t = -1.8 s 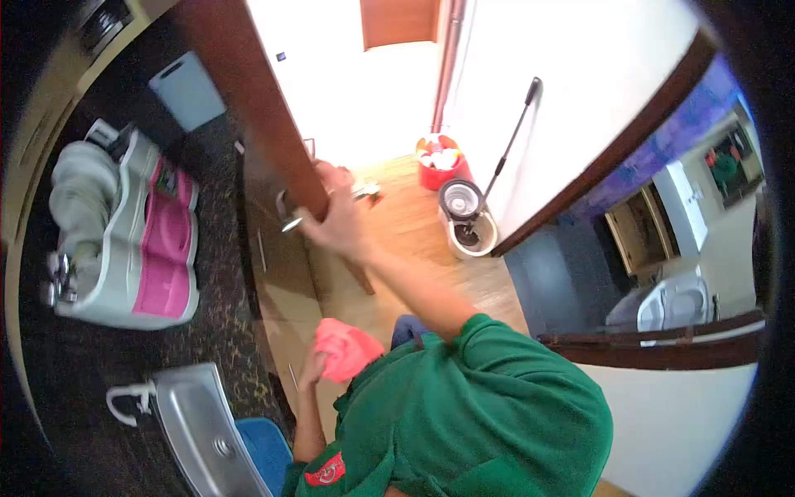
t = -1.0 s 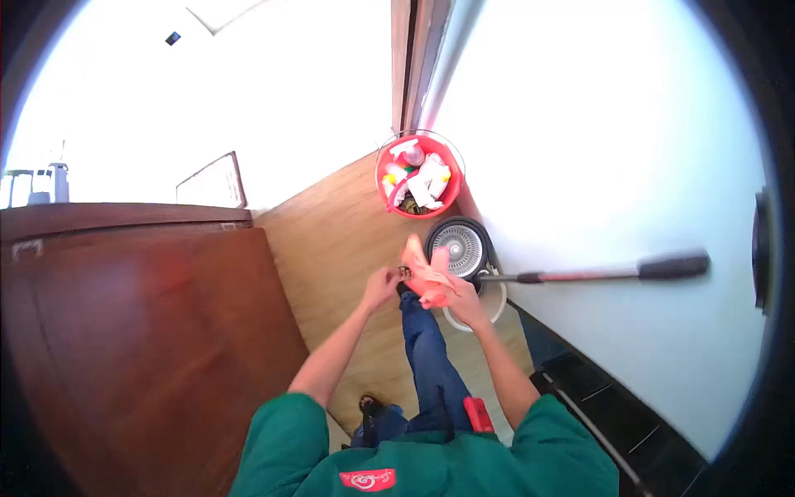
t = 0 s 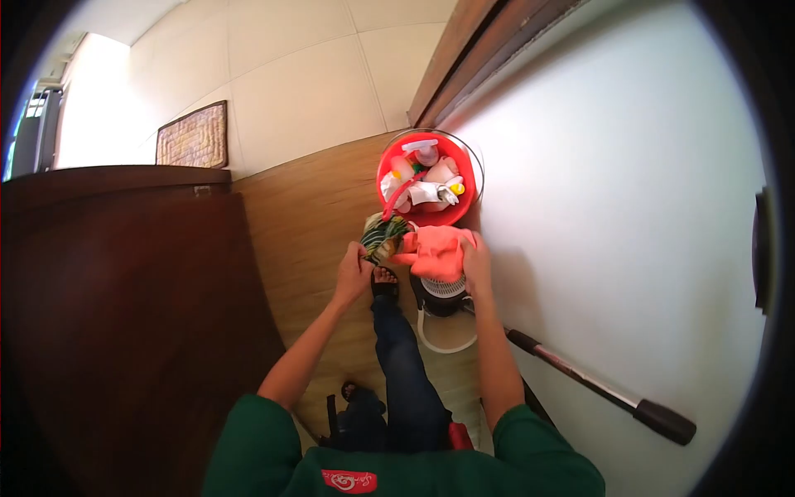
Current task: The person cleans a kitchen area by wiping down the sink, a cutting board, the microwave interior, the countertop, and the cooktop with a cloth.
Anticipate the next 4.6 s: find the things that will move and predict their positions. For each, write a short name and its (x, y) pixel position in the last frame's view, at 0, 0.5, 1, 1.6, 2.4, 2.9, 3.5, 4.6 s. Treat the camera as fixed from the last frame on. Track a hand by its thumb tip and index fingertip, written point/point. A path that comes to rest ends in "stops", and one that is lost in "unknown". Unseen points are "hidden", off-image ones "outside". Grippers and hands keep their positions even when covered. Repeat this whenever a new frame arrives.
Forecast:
pink cloth: (437, 252) (413, 218) stops
green and yellow striped cloth: (385, 236) (265, 463) outside outside outside (185, 495) outside outside
left hand: (364, 261)/(365, 255) (255, 453)/(258, 451) outside outside outside/(191, 496) (189, 491)/(178, 488) outside outside
right hand: (463, 237)/(461, 237) (292, 430)/(281, 418) outside outside outside outside outside outside

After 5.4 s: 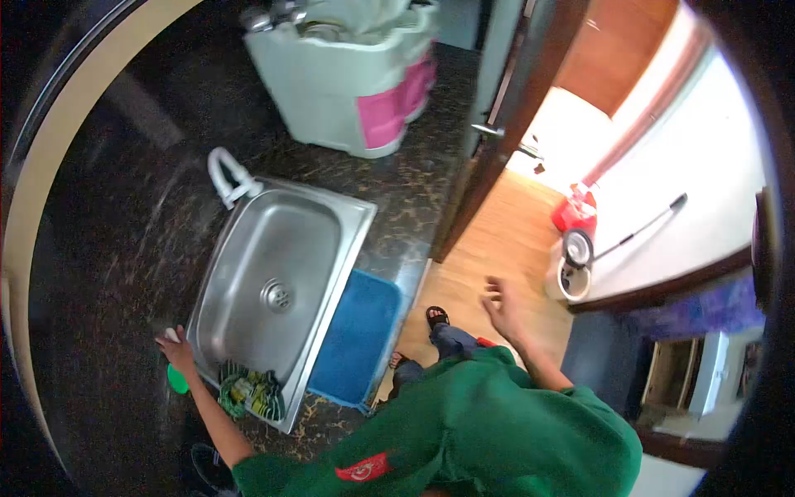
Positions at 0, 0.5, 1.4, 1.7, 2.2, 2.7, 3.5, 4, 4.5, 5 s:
green and yellow striped cloth: (252, 391) (252, 391) (246, 392) (245, 386) (253, 377) (176, 367) (186, 350) (190, 354) (194, 376) (287, 464)
small white sponge: (171, 335) (518, 262) hidden hidden hidden hidden hidden hidden hidden hidden
round tub with green lid: (179, 378) (179, 378) (179, 378) (179, 378) (175, 385) (173, 375) (173, 380) (173, 382) (184, 431) outside
left hand: (178, 330)/(165, 329) (456, 250)/(436, 234) (275, 365)/(260, 378) (256, 388)/(233, 399) (192, 383)/(169, 394) (188, 370)/(166, 382) (190, 374)/(166, 384) (187, 374)/(165, 385) (196, 417)/(181, 437) (287, 496)/outside
right hand: (485, 299)/(491, 281) (528, 251)/(525, 245) (496, 294)/(491, 287) (406, 307)/(388, 305) (237, 402)/(221, 385) (181, 384)/(177, 381) (156, 362)/(152, 357) (158, 359)/(157, 353) (178, 382)/(174, 375) (315, 468)/(298, 480)

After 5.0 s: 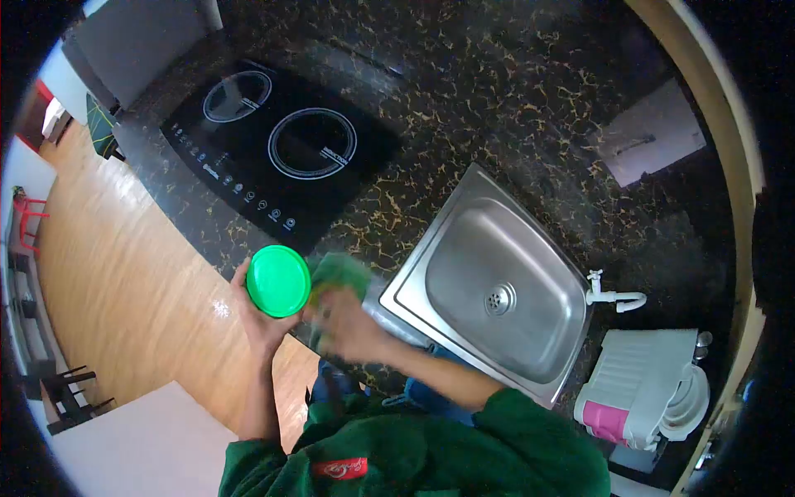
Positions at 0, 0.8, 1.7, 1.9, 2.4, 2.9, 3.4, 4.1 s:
green and yellow striped cloth: (335, 292) (398, 445) (593, 405) (615, 343) (589, 390) (585, 454) (585, 454) (572, 456)
round tub with green lid: (278, 281) (297, 428) (540, 422) (538, 417) (575, 355) (618, 338) stops
left hand: (301, 303)/(249, 264) (325, 442)/(272, 425) (538, 446)/(553, 412) (540, 438)/(552, 407) (574, 378)/(585, 348) (613, 354)/(633, 330) (628, 413)/(645, 369) (544, 458)/(568, 444)
right hand: (331, 335)/(314, 307) (386, 425)/(378, 421) (580, 387)/(592, 378) (605, 320)/(614, 314) (567, 383)/(567, 376) (608, 453)/(612, 458) (621, 439)/(626, 446) (581, 494)/outside

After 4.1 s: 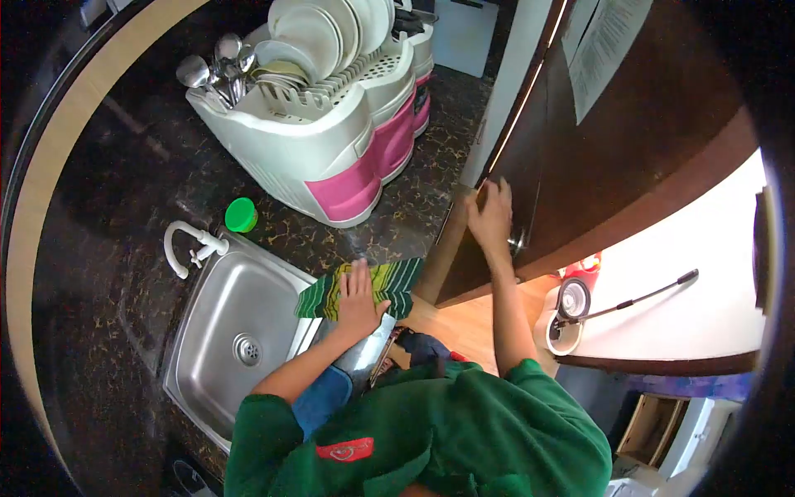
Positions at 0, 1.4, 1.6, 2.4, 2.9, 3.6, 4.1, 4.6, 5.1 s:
brown wooden door: (596, 162) (609, 139) (605, 129) (581, 69) stops
green and yellow striped cloth: (359, 290) (466, 101) (447, 81) (512, 113) (522, 116) (477, 79) (474, 72) (499, 83) (489, 86)
white plastic cutting board: (463, 35) (463, 35) (463, 35) (463, 35) (465, 32) (463, 60) (474, 90) (467, 99) (456, 96)
left hand: (384, 302)/(364, 269) (470, 109)/(448, 94) (452, 84)/(432, 75) (517, 125)/(512, 124) (476, 13)/(467, 9) (473, 33)/(473, 24) (484, 56)/(488, 50) (486, 67)/(485, 59) (476, 65)/(475, 57)
right hand: (471, 199)/(490, 178) (620, 247)/(623, 241) (621, 246)/(622, 245) (618, 200)/(625, 197) (522, 123)/(520, 124) (465, 101)/(461, 88) (460, 79)/(457, 75) (476, 87)/(485, 89) (481, 97)/(479, 92)

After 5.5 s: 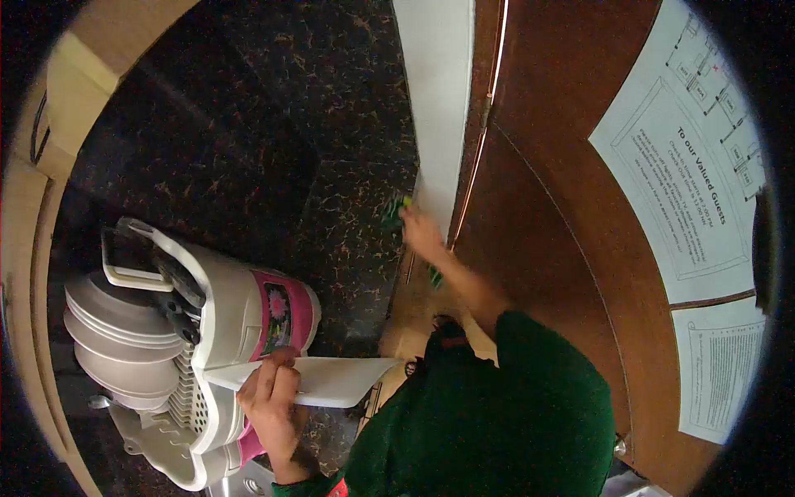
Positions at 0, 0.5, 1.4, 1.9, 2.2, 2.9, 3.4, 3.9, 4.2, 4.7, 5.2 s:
green and yellow striped cloth: (407, 226) (346, 173) (355, 140) (287, 48) (356, 145) (332, 151) (425, 170) (369, 63) (365, 76) (353, 121) (340, 152)
white plastic cutting board: (311, 379) (311, 377) (312, 364) (319, 361) (330, 373) (333, 374) (327, 377) (326, 372) (325, 377) (327, 367) (329, 378)
left hand: (300, 381)/(290, 369) (299, 381)/(287, 373) (297, 366)/(286, 364) (292, 355)/(284, 349) (309, 360)/(302, 350) (309, 347)/(303, 342) (298, 363)/(294, 368) (300, 355)/(295, 358) (302, 353)/(295, 345) (303, 334)/(296, 332) (307, 346)/(301, 343)
right hand: (407, 225)/(402, 214) (341, 186)/(336, 177) (363, 150)/(348, 133) (297, 65)/(274, 58) (360, 140)/(346, 133) (337, 158)/(320, 151) (425, 156)/(421, 155) (365, 4)/outside (339, 65)/(312, 49) (349, 120)/(333, 108) (338, 149)/(318, 149)

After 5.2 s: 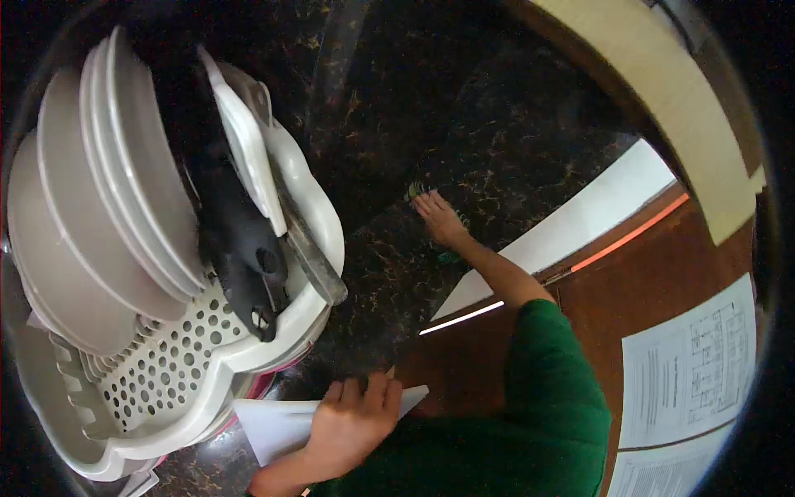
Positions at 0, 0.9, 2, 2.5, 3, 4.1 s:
green and yellow striped cloth: (432, 216) (423, 236) (383, 384) (360, 129) (363, 225) (449, 399)
white plastic cutting board: (317, 422) (348, 418) (371, 480) (337, 493) (311, 492) (474, 300)
left hand: (381, 399)/(379, 394) (404, 391)/(404, 388) (418, 457)/(422, 449) (360, 475)/(367, 458) (329, 474)/(333, 462) (502, 218)/(491, 188)
right hand: (431, 213)/(417, 198) (414, 240)/(407, 222) (387, 387)/(374, 379) (327, 151)/(334, 117) (372, 207)/(378, 209) (450, 393)/(453, 380)

